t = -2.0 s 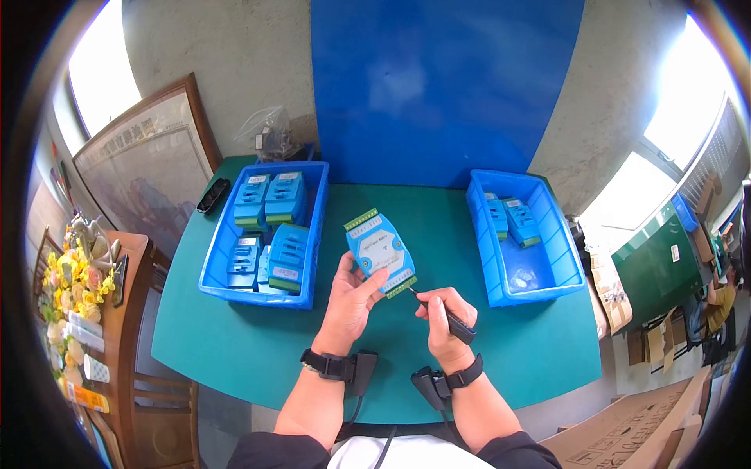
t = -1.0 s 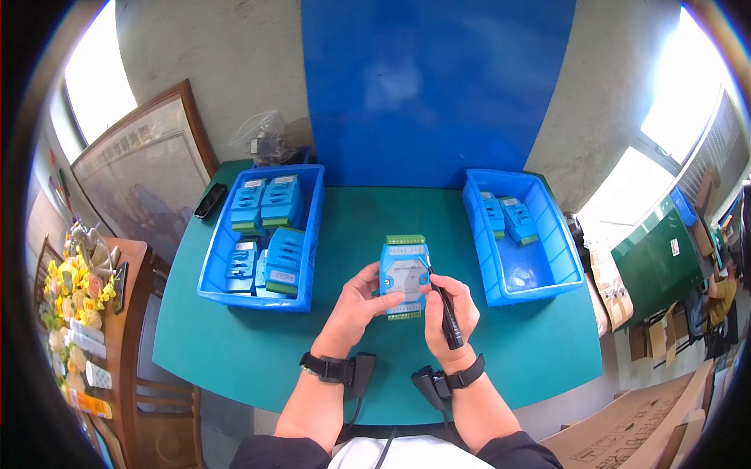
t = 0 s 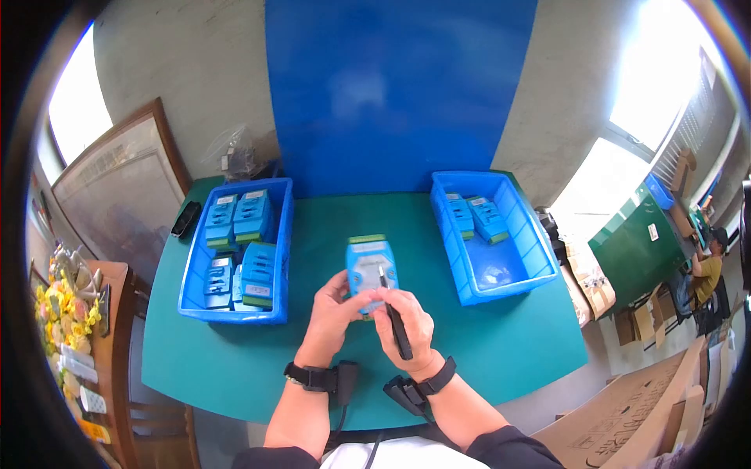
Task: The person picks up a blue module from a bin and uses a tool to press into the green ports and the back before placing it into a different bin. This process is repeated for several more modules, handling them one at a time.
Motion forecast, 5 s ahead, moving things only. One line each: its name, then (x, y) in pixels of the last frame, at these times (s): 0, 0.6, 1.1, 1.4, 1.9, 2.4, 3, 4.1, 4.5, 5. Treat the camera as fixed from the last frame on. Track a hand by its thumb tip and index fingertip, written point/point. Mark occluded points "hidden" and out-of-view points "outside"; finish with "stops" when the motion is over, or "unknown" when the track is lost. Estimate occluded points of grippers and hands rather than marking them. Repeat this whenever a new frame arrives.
black pen-style screwdriver: (397, 324) (479, 307) (522, 264) (503, 267) (479, 294) (422, 304) (433, 297) (415, 335) (421, 327) (433, 321)
blue module with green ports: (371, 272) (422, 281) (487, 260) (475, 262) stops
blue module with green ports: (258, 274) (258, 274) (258, 274) (258, 274) (258, 274) (259, 273) (351, 276) stops
left hand: (371, 293)/(363, 271) (357, 286)/(365, 274) (344, 280)/(347, 269) (348, 280)/(349, 269) (313, 275)/(312, 260) (266, 267)/(242, 239) (327, 262)/(349, 262) (331, 269)/(344, 265) stops
right hand: (373, 311)/(381, 290) (456, 283)/(471, 284) (509, 253)/(521, 248) (496, 266)/(503, 257) (475, 261)/(476, 255) (402, 283)/(398, 284) (427, 278)/(416, 272) (383, 321)/(390, 316) (404, 312)/(400, 309) (416, 301)/(410, 303)

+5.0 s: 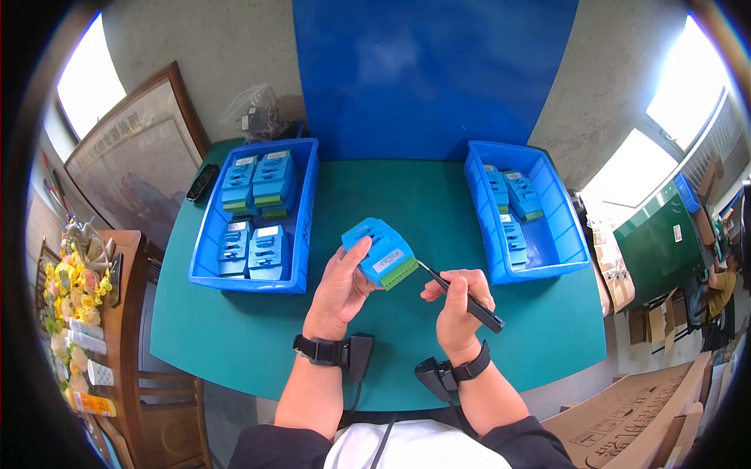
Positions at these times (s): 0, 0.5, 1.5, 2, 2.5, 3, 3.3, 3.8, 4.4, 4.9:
black pen-style screwdriver: (467, 301) (448, 279) (441, 290) (458, 308) (457, 313) (467, 309) (463, 310) (457, 313) (469, 306) (471, 307)
left hand: (364, 239)/(375, 232) (384, 252)/(378, 225) (331, 233)/(397, 231) (371, 253)/(359, 221) (386, 266)/(348, 218) (392, 282)/(366, 218) (391, 289)/(362, 215) stops
right hand: (451, 277)/(443, 279) (425, 261)/(433, 243) (412, 277)/(429, 249) (449, 294)/(431, 277) (445, 298)/(421, 285) (462, 292)/(431, 289) (454, 289)/(426, 291) (438, 292)/(418, 295) (463, 281)/(432, 289) (461, 280)/(436, 286)

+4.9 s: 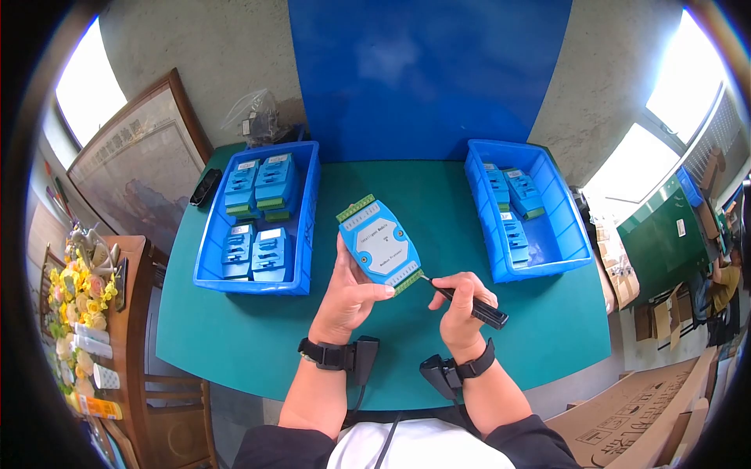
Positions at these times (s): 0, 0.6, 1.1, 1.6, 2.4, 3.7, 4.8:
black pen-style screwdriver: (472, 305) (455, 313) (412, 297) (586, 237) (567, 238) (441, 296) (470, 273)
blue module with green ports: (379, 243) (379, 243) (383, 241) (560, 211) (541, 231) stops
blue module with green ports: (275, 181) (275, 181) (275, 181) (275, 181) (275, 181) (275, 181) (421, 245)
left hand: (393, 294)/(366, 220) (392, 292)/(366, 221) (392, 256)/(384, 232) (386, 254)/(390, 237) (383, 253)/(383, 238) (263, 196)/(259, 182) (414, 269)/(419, 248)
right hand: (461, 279)/(437, 285) (431, 291)/(415, 299) (399, 286)/(405, 267) (582, 222)/(589, 221) (567, 242)/(569, 236) (430, 278)/(435, 275) (445, 259)/(454, 256)

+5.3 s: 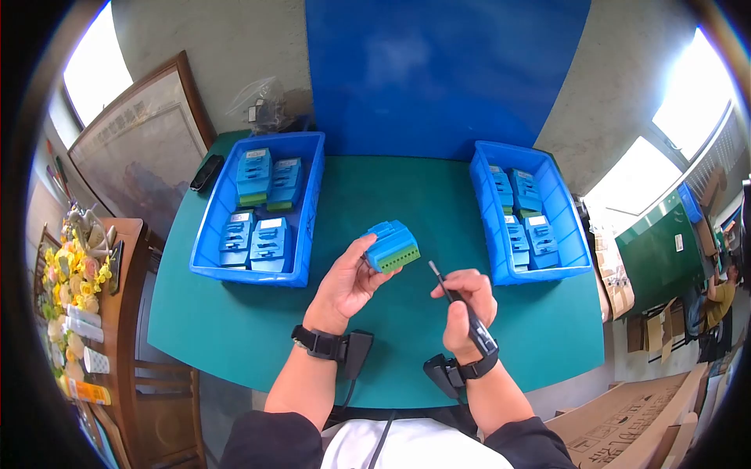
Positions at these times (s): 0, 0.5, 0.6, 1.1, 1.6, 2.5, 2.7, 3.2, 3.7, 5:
black pen-style screwdriver: (467, 315) (455, 313) (451, 317) (453, 321) (464, 282) (469, 309) (466, 323) (458, 311) (470, 285) (443, 314)
blue module with green ports: (392, 246) (397, 249) (397, 249) (394, 244) (415, 250) (411, 249) (410, 249) (418, 253) (426, 262) (382, 235)
left hand: (369, 234)/(386, 235) (378, 239)/(393, 244) (379, 239)/(394, 245) (379, 241)/(388, 239) (404, 268)/(406, 237) (396, 263)/(397, 234) (395, 261)/(397, 233) (404, 267)/(406, 238) (409, 280)/(411, 239) (386, 247)/(381, 229)
right hand: (449, 301)/(451, 278) (433, 287)/(436, 282) (424, 295)/(429, 289) (425, 296)/(428, 292) (436, 265)/(446, 252) (449, 284)/(445, 280) (443, 301)/(438, 296) (432, 293)/(438, 279) (435, 270)/(449, 249) (422, 297)/(416, 283)

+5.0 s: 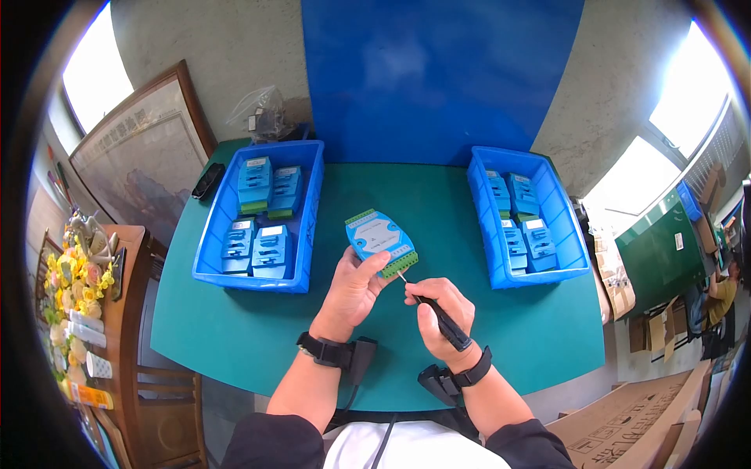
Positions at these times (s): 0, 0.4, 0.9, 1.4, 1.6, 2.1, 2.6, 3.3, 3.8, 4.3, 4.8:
black pen-style screwdriver: (440, 318) (440, 321) (454, 309) (443, 316) (445, 318) (466, 305) (473, 306) (472, 306) (451, 300) (459, 279) (593, 186)
blue module with green ports: (380, 242) (380, 239) (379, 236) (382, 238) (381, 238) (389, 245) (420, 277) (426, 287) (417, 273) (423, 299) (544, 179)
left hand: (384, 253)/(380, 235) (387, 256)/(375, 233) (393, 268)/(371, 228) (397, 271)/(374, 226) (398, 271)/(375, 226) (401, 277)/(384, 230) (424, 299)/(419, 252) (426, 293)/(429, 268) (419, 287)/(418, 251) (421, 315)/(431, 275) (340, 234)/(343, 250)
right hand: (419, 301)/(413, 288) (417, 305)/(410, 295) (435, 288)/(428, 282) (416, 300)/(411, 293) (420, 298)/(412, 293) (448, 286)/(445, 277) (455, 284)/(463, 278) (456, 285)/(461, 280) (422, 295)/(446, 272) (433, 290)/(442, 251) (568, 191)/(580, 174)

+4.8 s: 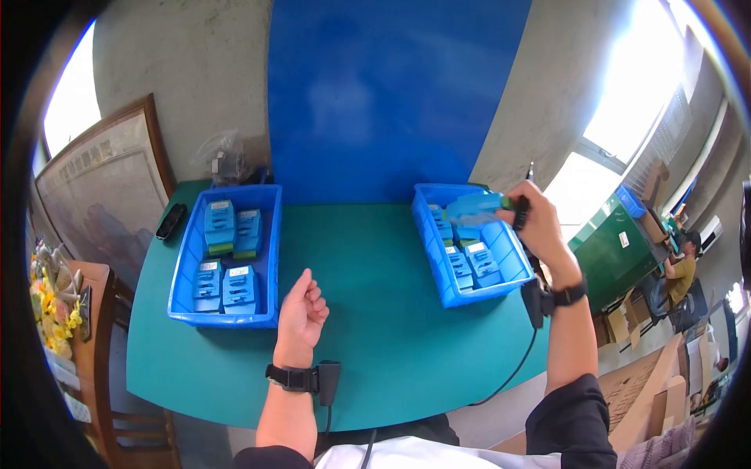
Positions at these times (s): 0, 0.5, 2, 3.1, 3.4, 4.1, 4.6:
black pen-style screwdriver: (522, 208) (460, 218) (393, 286) (410, 282) (411, 302) (413, 301) (405, 312)
blue module with green ports: (479, 208) (443, 212) stops
blue module with green ports: (219, 225) (219, 225) (226, 230) (340, 287) (343, 288) (333, 290) (331, 289)
left hand: (305, 270)/(309, 285) (312, 272)/(315, 288) (231, 216)/(224, 218) (322, 282)/(341, 274) (328, 284)/(338, 276) (333, 285)/(314, 281) (332, 284)/(317, 281)
right hand: (501, 214)/(511, 199) (463, 227)/(458, 218) (398, 269)/(373, 280) (420, 269)/(391, 271) (398, 301)/(397, 284) (396, 289)/(393, 292) (385, 304)/(382, 303)

